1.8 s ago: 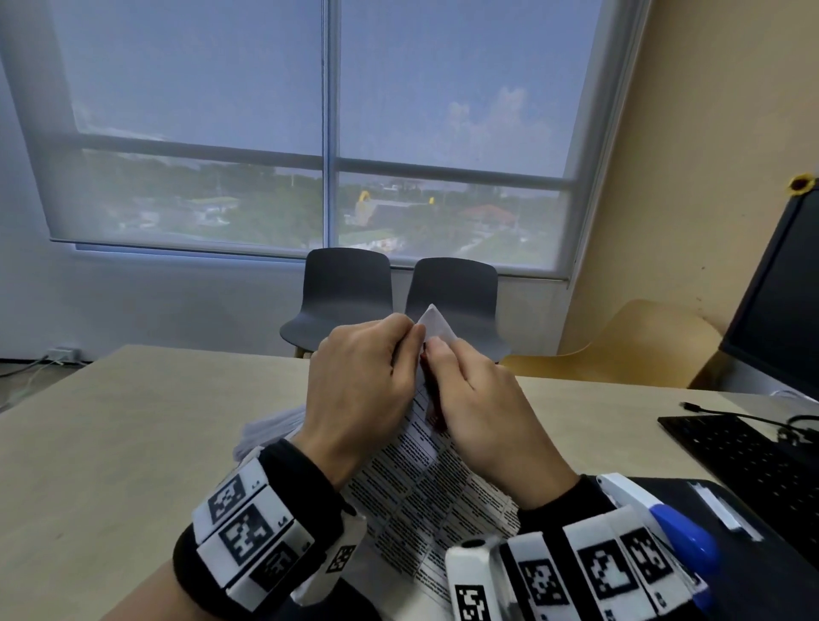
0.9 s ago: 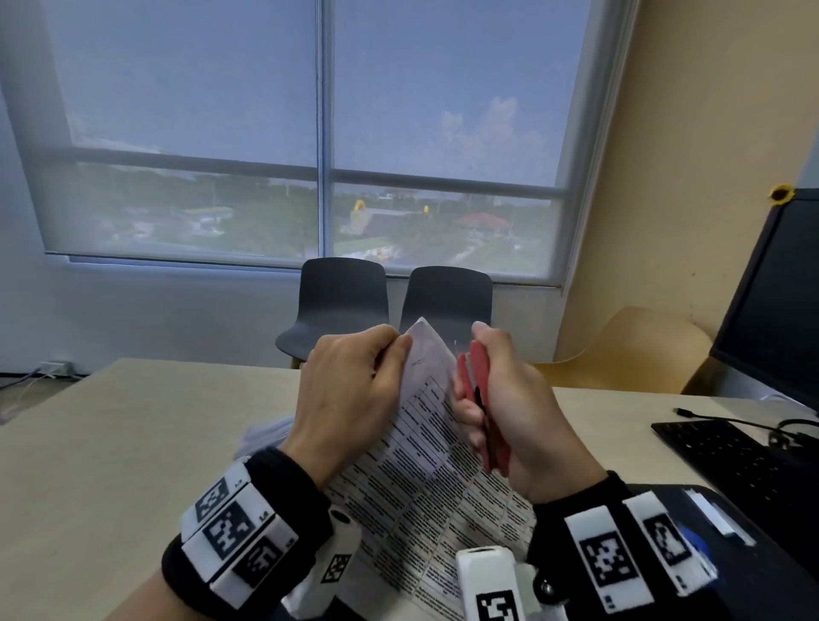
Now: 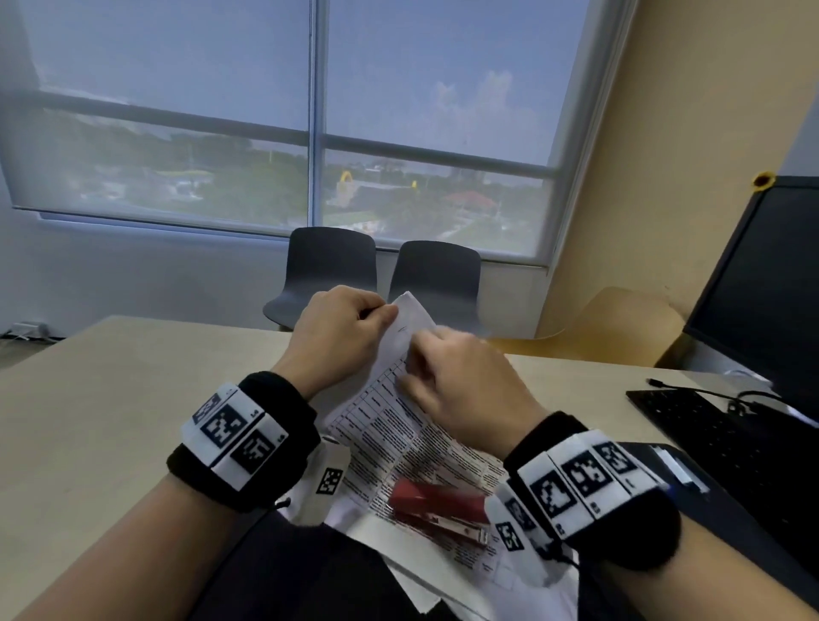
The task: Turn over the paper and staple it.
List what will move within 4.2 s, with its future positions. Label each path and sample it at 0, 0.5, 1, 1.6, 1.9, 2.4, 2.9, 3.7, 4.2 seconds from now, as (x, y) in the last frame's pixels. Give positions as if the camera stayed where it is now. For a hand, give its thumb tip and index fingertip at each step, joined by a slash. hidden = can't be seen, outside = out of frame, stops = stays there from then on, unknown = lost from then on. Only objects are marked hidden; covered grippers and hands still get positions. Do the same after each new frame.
stack of printed papers: (416, 461) (421, 460) (432, 464) (440, 461) (436, 457) (426, 448) (421, 442) (399, 430) (382, 348)
red stapler: (439, 510) (439, 510) (439, 510) (439, 510) (439, 510) (439, 510) (439, 510) (432, 445) (539, 348)
left hand: (396, 302)/(380, 338) (406, 305)/(401, 341) (411, 345)/(429, 351) (428, 330)/(415, 367) (415, 337)/(412, 373) (386, 315)/(385, 347) (373, 307)/(381, 333) (364, 296)/(355, 329) (332, 209)/(319, 240)
right hand: (392, 372)/(414, 368) (398, 332)/(404, 326) (422, 332)/(419, 343) (434, 325)/(441, 333) (427, 331)/(441, 347) (553, 426)/(566, 434) (588, 459)/(598, 455) (430, 457)/(426, 435) (506, 373)/(531, 360)

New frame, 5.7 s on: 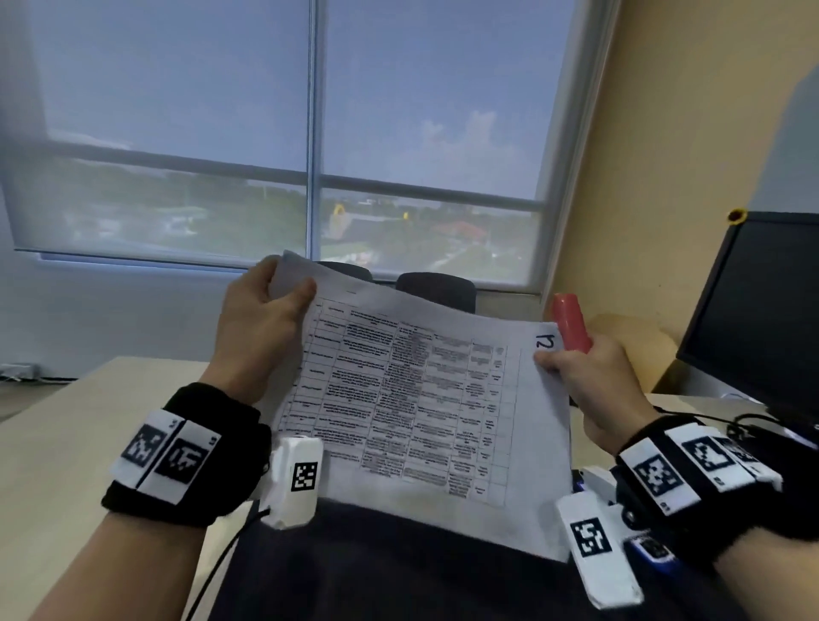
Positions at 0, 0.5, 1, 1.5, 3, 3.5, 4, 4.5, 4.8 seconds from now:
stack of printed papers: (409, 403) (396, 499) (376, 502) (356, 517) (416, 469) (409, 469) (404, 494) stops
red stapler: (571, 327) (509, 416) (390, 401) (388, 434) (390, 396) (388, 397) (391, 419) (394, 403) (388, 403)
left hand: (311, 277)/(315, 277) (345, 391)/(341, 359) (337, 363)/(359, 351) (356, 399)/(361, 387) (381, 344)/(377, 369) (383, 349)/(381, 365) (376, 352)/(373, 361) (383, 355)/(383, 365) (378, 354)/(380, 361)
right hand: (534, 354)/(541, 345) (499, 442)/(503, 433) (367, 377)/(370, 398) (391, 389)/(363, 424) (402, 366)/(366, 405) (406, 369)/(374, 399) (405, 366)/(372, 418) (415, 364)/(384, 412) (410, 368)/(374, 416)

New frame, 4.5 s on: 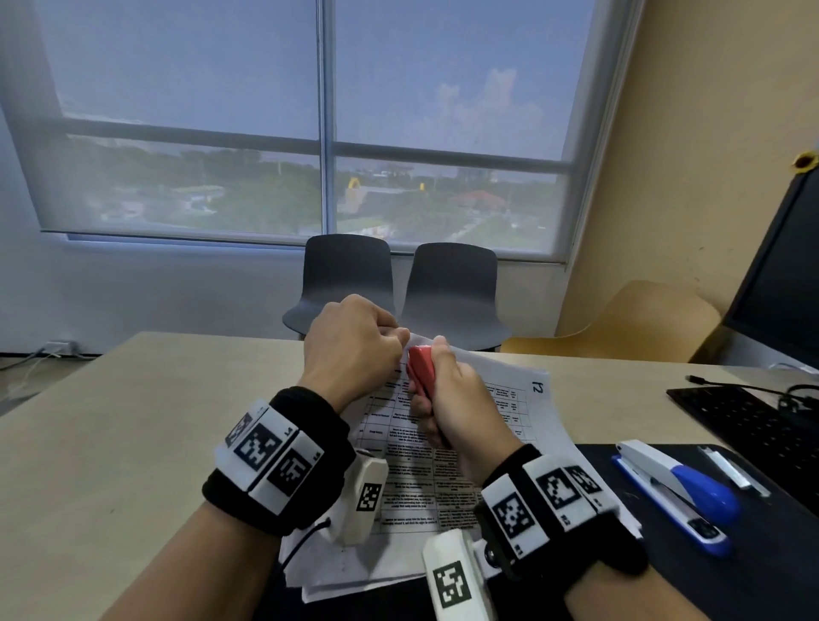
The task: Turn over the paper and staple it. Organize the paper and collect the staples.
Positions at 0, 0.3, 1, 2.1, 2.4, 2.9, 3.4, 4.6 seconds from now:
stack of printed papers: (435, 467) (430, 467) (425, 459) (419, 445) (420, 447) (428, 455) (424, 465) (443, 312)
red stapler: (421, 375) (415, 375) (419, 370) (429, 342) (444, 348) (488, 391) (587, 456) (635, 497)
left hand: (406, 324)/(406, 335) (401, 323)/(403, 331) (400, 326)/(405, 337) (395, 308)/(396, 321) (393, 313)/(395, 326) (389, 342)/(389, 358) (324, 413)/(298, 413) (320, 153)/(299, 105)
right hand: (441, 334)/(409, 384) (436, 338)/(399, 389) (442, 331)/(405, 386) (437, 305)/(416, 359) (454, 309)/(433, 363) (460, 383)/(471, 399) (591, 451)/(597, 456) (539, 452)/(550, 390)

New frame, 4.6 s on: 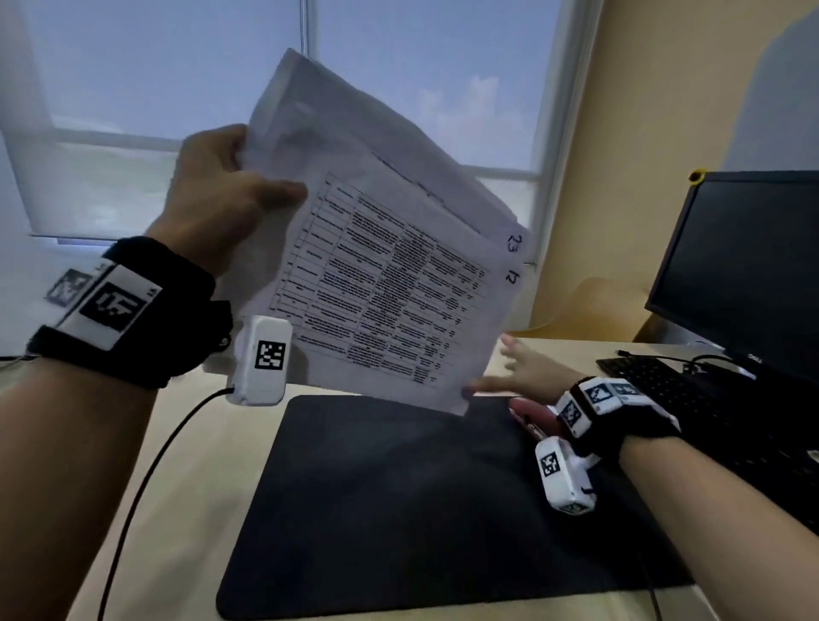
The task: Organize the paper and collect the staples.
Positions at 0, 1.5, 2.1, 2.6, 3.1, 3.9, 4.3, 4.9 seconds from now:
stack of printed papers: (371, 262) (408, 431) stops
red stapler: (535, 417) (534, 423) (492, 381) (450, 384) (457, 429) (448, 402) stops
left hand: (312, 184)/(299, 155) (452, 353)/(428, 362) (495, 365)/(496, 382) (460, 357)/(461, 364) (473, 381)/(470, 379) (518, 412)/(521, 412) (525, 424)/(522, 419) (523, 407)/(525, 407)
right hand: (465, 384)/(485, 351) (535, 419)/(565, 419) (498, 367)/(512, 374) (552, 403)/(557, 406) (556, 428)/(530, 424) (546, 417)/(542, 416) (548, 422)/(544, 422) (549, 423)/(541, 422)

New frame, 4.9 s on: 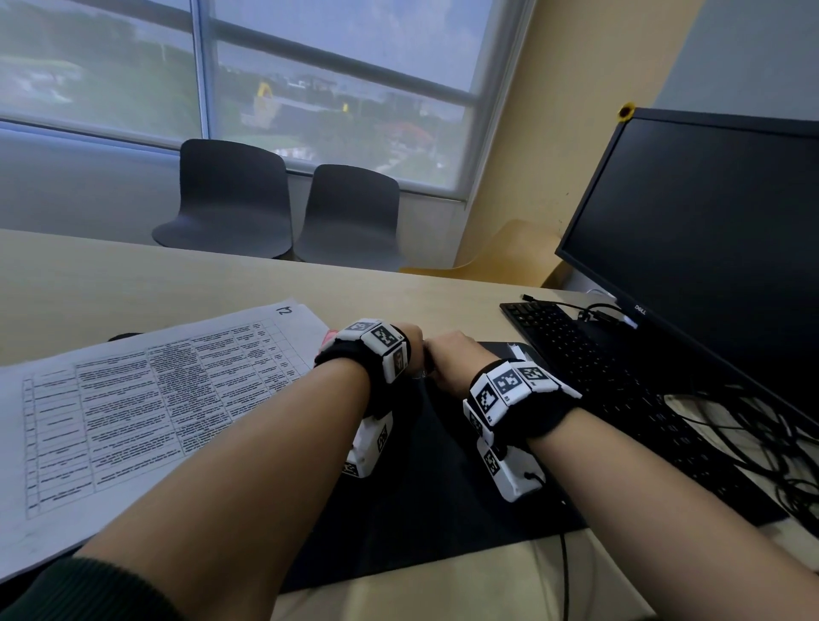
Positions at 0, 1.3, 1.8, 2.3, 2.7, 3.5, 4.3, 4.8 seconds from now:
left hand: (410, 353)/(409, 354) (447, 310)/(447, 317) (436, 355)/(433, 345) (432, 357)/(422, 355) (473, 331)/(463, 330) (432, 377)/(418, 363) (420, 368)/(407, 372) (433, 334)/(425, 346)
right hand: (436, 371)/(429, 369) (494, 323)/(466, 330) (505, 322)/(475, 330) (508, 320)/(477, 331) (501, 318)/(453, 332) (511, 329)/(476, 333) (509, 328)/(476, 332) (505, 324)/(473, 332)

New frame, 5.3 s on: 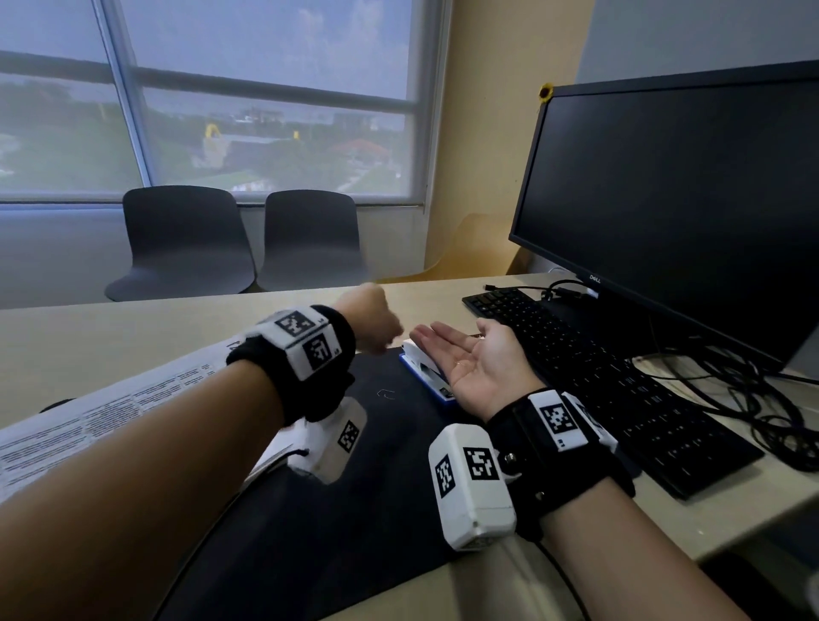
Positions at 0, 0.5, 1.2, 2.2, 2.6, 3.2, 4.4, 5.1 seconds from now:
loose used staples: (386, 394) hidden hidden hidden hidden hidden hidden (714, 489)
left hand: (399, 331)/(393, 338) (391, 400)/(384, 378) (371, 382)/(381, 392) (382, 331)/(380, 345) (359, 379)/(374, 379) (392, 368)/(376, 370) (594, 435)/(582, 420) (614, 398)/(606, 400)
right hand: (470, 317)/(426, 325) (460, 322)/(423, 332) (449, 324)/(415, 333) (460, 321)/(416, 333) (460, 321)/(422, 332) (463, 322)/(426, 334) (744, 440)/(737, 440) (707, 429)/(663, 417)

